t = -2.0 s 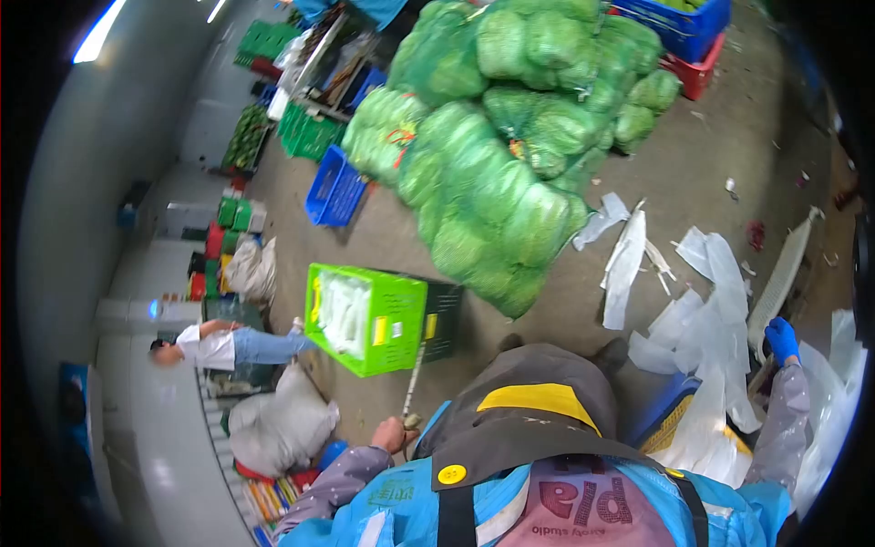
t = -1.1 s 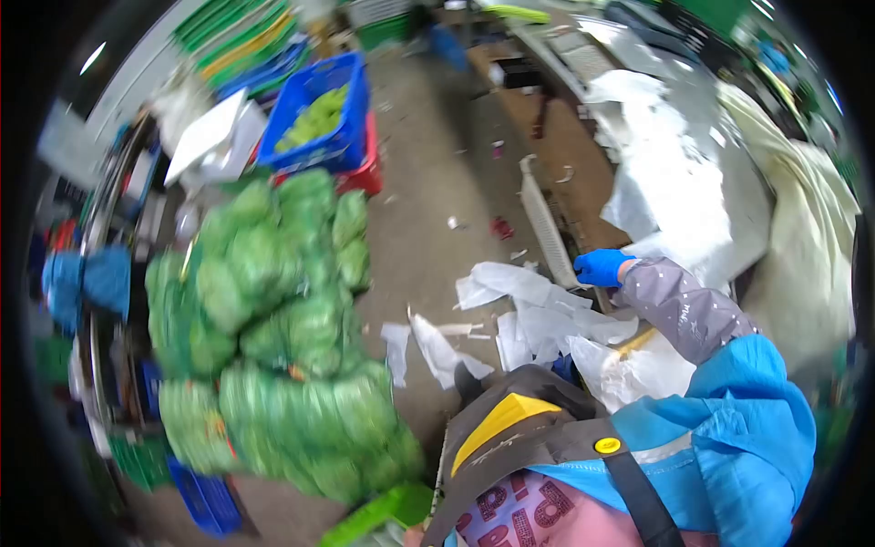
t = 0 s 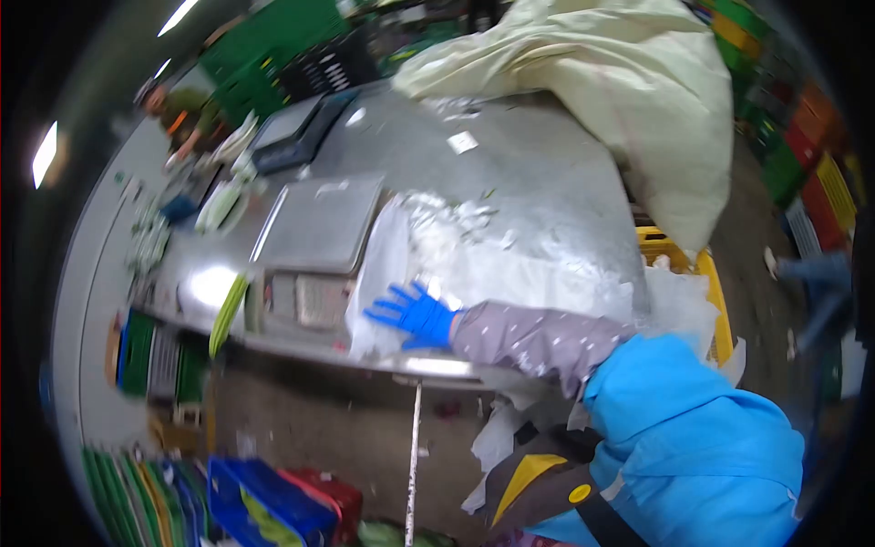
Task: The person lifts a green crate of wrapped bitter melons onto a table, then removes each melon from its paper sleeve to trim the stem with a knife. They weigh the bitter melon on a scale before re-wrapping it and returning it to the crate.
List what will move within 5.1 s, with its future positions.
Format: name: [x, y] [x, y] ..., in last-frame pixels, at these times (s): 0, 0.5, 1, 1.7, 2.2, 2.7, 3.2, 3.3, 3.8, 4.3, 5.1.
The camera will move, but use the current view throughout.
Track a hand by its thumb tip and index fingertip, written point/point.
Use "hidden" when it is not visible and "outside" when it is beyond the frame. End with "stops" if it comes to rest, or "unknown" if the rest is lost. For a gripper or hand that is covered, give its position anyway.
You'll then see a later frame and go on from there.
pile of empty white paper sleeves: hidden hidden [580, 309] hidden hidden [668, 337] stops

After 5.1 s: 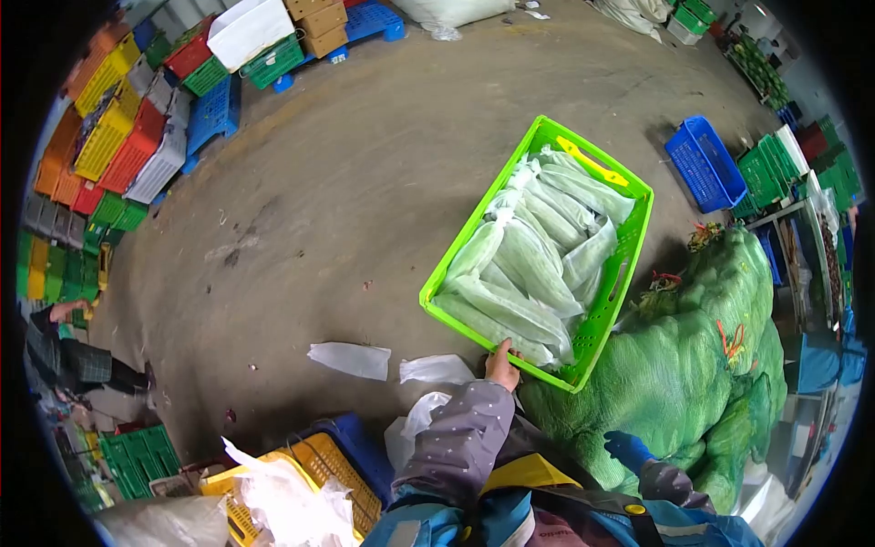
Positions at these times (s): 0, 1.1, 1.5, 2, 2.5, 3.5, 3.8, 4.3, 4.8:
bright green crate: [537, 253] [527, 269] [529, 278] [520, 277] [506, 338] [425, 476] [458, 514] outside outside
left hand: [506, 340]/[504, 343] [503, 342]/[503, 348] [483, 319]/[488, 332] [439, 339]/[448, 351] [403, 405]/[408, 417] outside outside unknown
right hand: [605, 446]/[605, 438] [604, 167]/[609, 162] [613, 174]/[611, 172] [594, 177]/[601, 183] [606, 260]/[614, 264] [578, 254]/[583, 251] [546, 258]/[555, 255] outside outside

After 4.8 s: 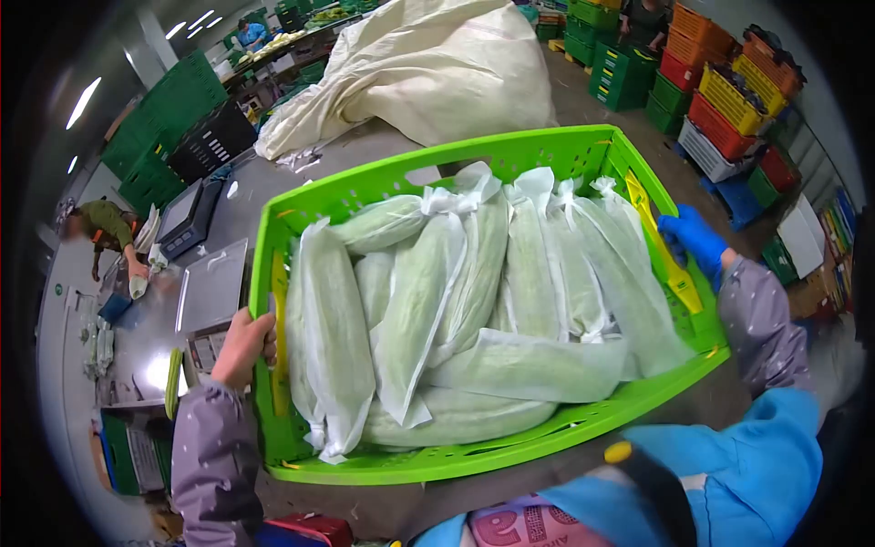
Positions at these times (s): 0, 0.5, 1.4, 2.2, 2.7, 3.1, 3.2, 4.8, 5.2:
bright green crate: [479, 304] [454, 257] [385, 211] [372, 203] [379, 197] stops
silver digital scale: [213, 294] [213, 294] [213, 294] [213, 294] [205, 304] [228, 303] [223, 303] [194, 290] [194, 290]
curved knife: hidden hidden hidden [138, 388] [138, 388] [138, 388] [138, 388] hidden [299, 331]
left hand: [273, 320]/[270, 324] [271, 228]/[265, 242] [262, 146]/[252, 136] [184, 414]/[178, 412] [197, 357]/[198, 352] [200, 349]/[206, 348] [197, 348]/[203, 348] [135, 316]/[137, 314] [200, 311]/[204, 304]
right hand: [662, 221]/[669, 232] [610, 152]/[608, 168] [448, 172]/[451, 183] [505, 158]/[507, 166] [244, 276]/[252, 262] [269, 297]/[279, 296] [263, 301]/[273, 297] [223, 291]/[229, 292] [234, 301]/[233, 304]

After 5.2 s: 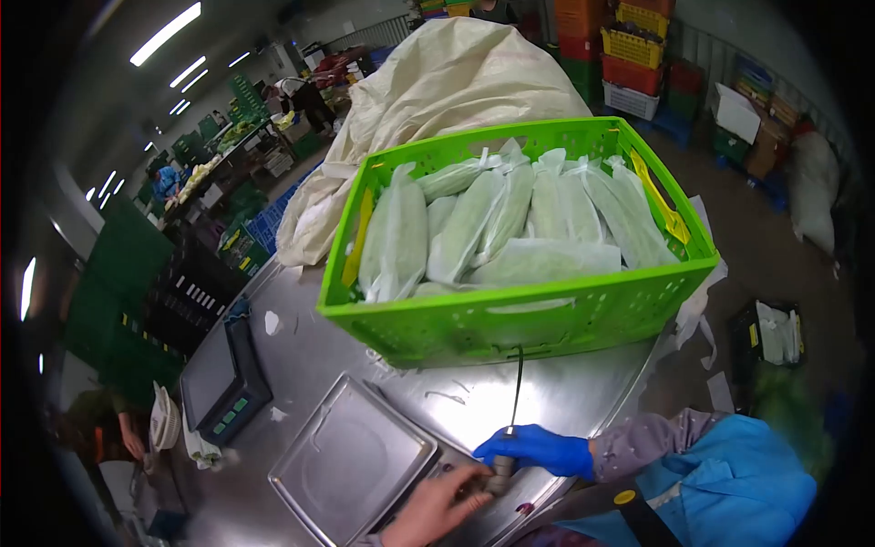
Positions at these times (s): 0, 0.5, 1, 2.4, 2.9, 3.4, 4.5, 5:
curved knife: [509, 435] [565, 398] [572, 390] hidden hidden hidden [728, 141] [684, 284]
green bitter melon: [465, 226] [477, 210] [465, 204] [534, 426] [571, 437] [615, 399] [578, 404] [471, 422]
white paper sleeve: [465, 226] [476, 211] [468, 232] [541, 428] [575, 438] [612, 400] [596, 351] [730, 286]
left hand: [485, 497]/[483, 483] [478, 239]/[459, 197] [455, 222]/[458, 212] [547, 457]/[525, 427] [465, 423]/[463, 416] [345, 379]/[357, 379] [528, 486]/[545, 445] [449, 456]/[503, 419]
right hand: [498, 448]/[479, 455] [606, 388]/[595, 381] [611, 382]/[601, 385] [600, 461]/[561, 428] [631, 450]/[592, 420] [687, 413]/[652, 393] [683, 250]/[652, 222] [813, 240]/[801, 224]

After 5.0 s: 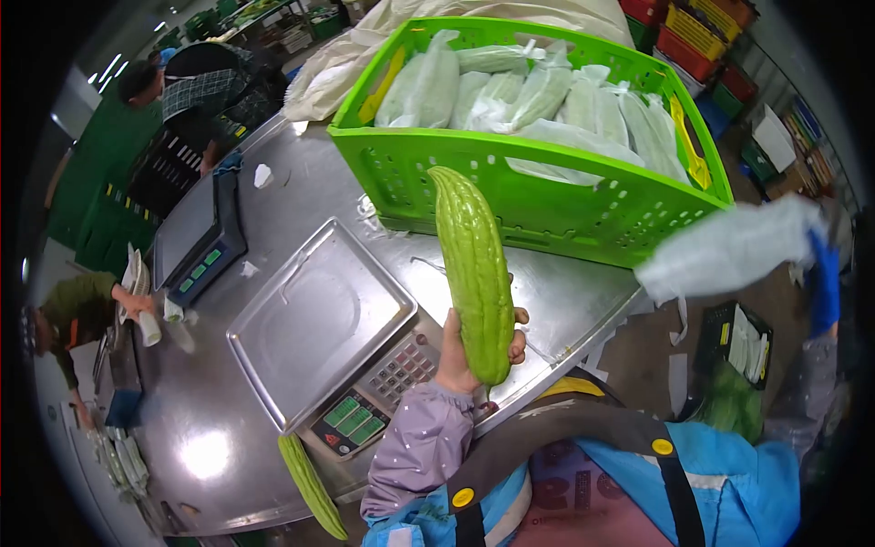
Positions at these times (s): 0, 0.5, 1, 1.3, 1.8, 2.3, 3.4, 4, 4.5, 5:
curved knife: [709, 215] [631, 289] [575, 332] [560, 316] [545, 319] [532, 331] [548, 379] [505, 70] [429, 80] [498, 25]
green bitter melon: [474, 273] [499, 262] [426, 283] [456, 289] [391, 276] [313, 319] [305, 305] [214, 367] [204, 298] [204, 298]
white paper sleeve: [731, 249] [698, 265] [586, 297] stops
green bitter melon: [431, 85] [431, 85] [431, 85] [431, 85] [431, 85] [431, 85] [431, 85] [431, 85] [425, 94] [465, 35]
white paper sleeve: [431, 85] [431, 85] [431, 85] [431, 85] [431, 85] [431, 85] [431, 85] [431, 85] [425, 93] [466, 39]
left hand: [446, 304]/[506, 280] [518, 333]/[480, 282] [452, 298]/[462, 274] [477, 293]/[489, 271] [415, 341]/[356, 323] [316, 370]/[282, 337] [308, 349]/[275, 302] [209, 359]/[203, 363] [195, 346]/[186, 340] [302, 284]/[294, 265]
right hand: [817, 241]/[809, 225] [717, 281]/[727, 242] [588, 335]/[567, 309] [561, 292]/[544, 261] [556, 323]/[546, 306] [547, 344]/[542, 327] [536, 334]/[519, 338] [503, 104]/[496, 109] [411, 101]/[462, 61] [467, 24]/[459, 34]

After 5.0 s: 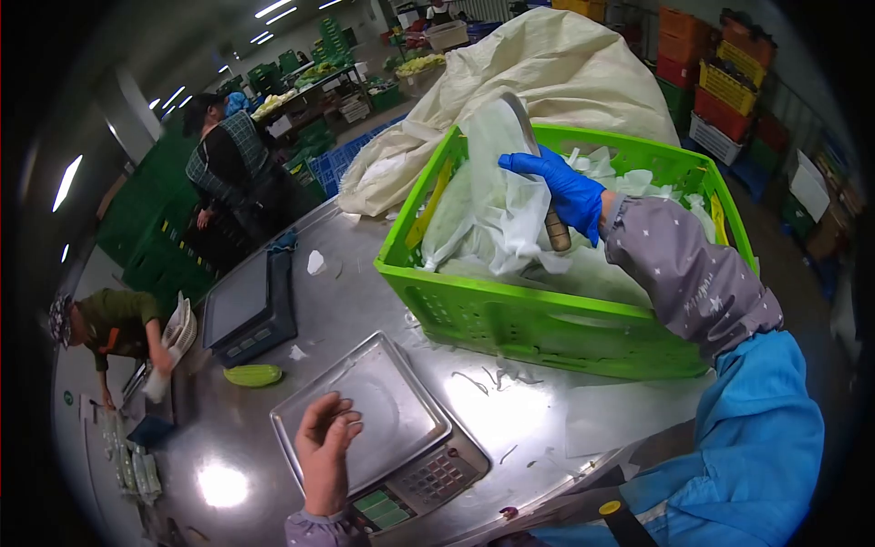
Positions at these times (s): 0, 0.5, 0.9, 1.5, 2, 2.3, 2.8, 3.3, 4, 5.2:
curved knife: [536, 164] [645, 286] [696, 341] [692, 360] [687, 379] [763, 519] [725, 433] [710, 409] [660, 443] [640, 460]
green bitter melon: [503, 178] [580, 290] [637, 334] [669, 368] [557, 467] [549, 490] [525, 418] [539, 424] [547, 465] [520, 453]
white paper sleeve: [503, 185] [574, 304] [622, 353] [650, 400] [563, 463] outside [800, 325] [713, 416] stops
left hand: [344, 418]/[338, 397] [524, 453]/[527, 415] [507, 495]/[522, 487] [524, 486]/[525, 416] [511, 518]/[526, 467] [474, 506]/[526, 466] [471, 463]/[527, 464] [494, 497]/[482, 444] [490, 499]/[464, 456] [463, 462]/[474, 449]
right hand: [504, 169]/[499, 170] [567, 335]/[594, 265] [626, 356]/[664, 304] [632, 445]/[670, 383] [618, 399]/[610, 381] [619, 517]/[598, 440] unknown

